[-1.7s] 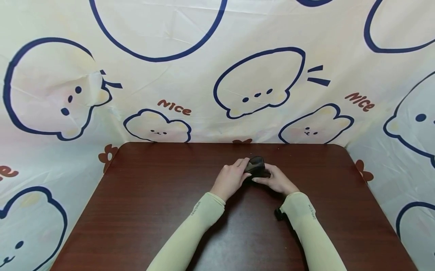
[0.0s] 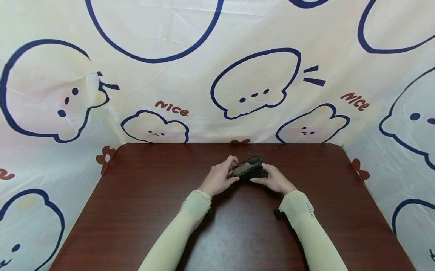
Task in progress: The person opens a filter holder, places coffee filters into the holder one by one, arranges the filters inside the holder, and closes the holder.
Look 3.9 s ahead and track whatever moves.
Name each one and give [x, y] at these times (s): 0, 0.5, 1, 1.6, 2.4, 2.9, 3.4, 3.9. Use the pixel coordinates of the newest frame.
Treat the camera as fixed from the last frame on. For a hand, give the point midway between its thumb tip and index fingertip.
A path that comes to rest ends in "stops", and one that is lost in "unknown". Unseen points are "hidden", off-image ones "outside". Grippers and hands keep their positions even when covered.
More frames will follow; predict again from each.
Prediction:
dark translucent coffee filter holder: [247, 169] [247, 169] [245, 170] [235, 172] [229, 174] stops
left hand: [235, 171] [235, 170] [233, 173] [224, 178] [222, 184] [227, 182] stops
right hand: [247, 174] [245, 163] [246, 159] [236, 155] [226, 155] stops

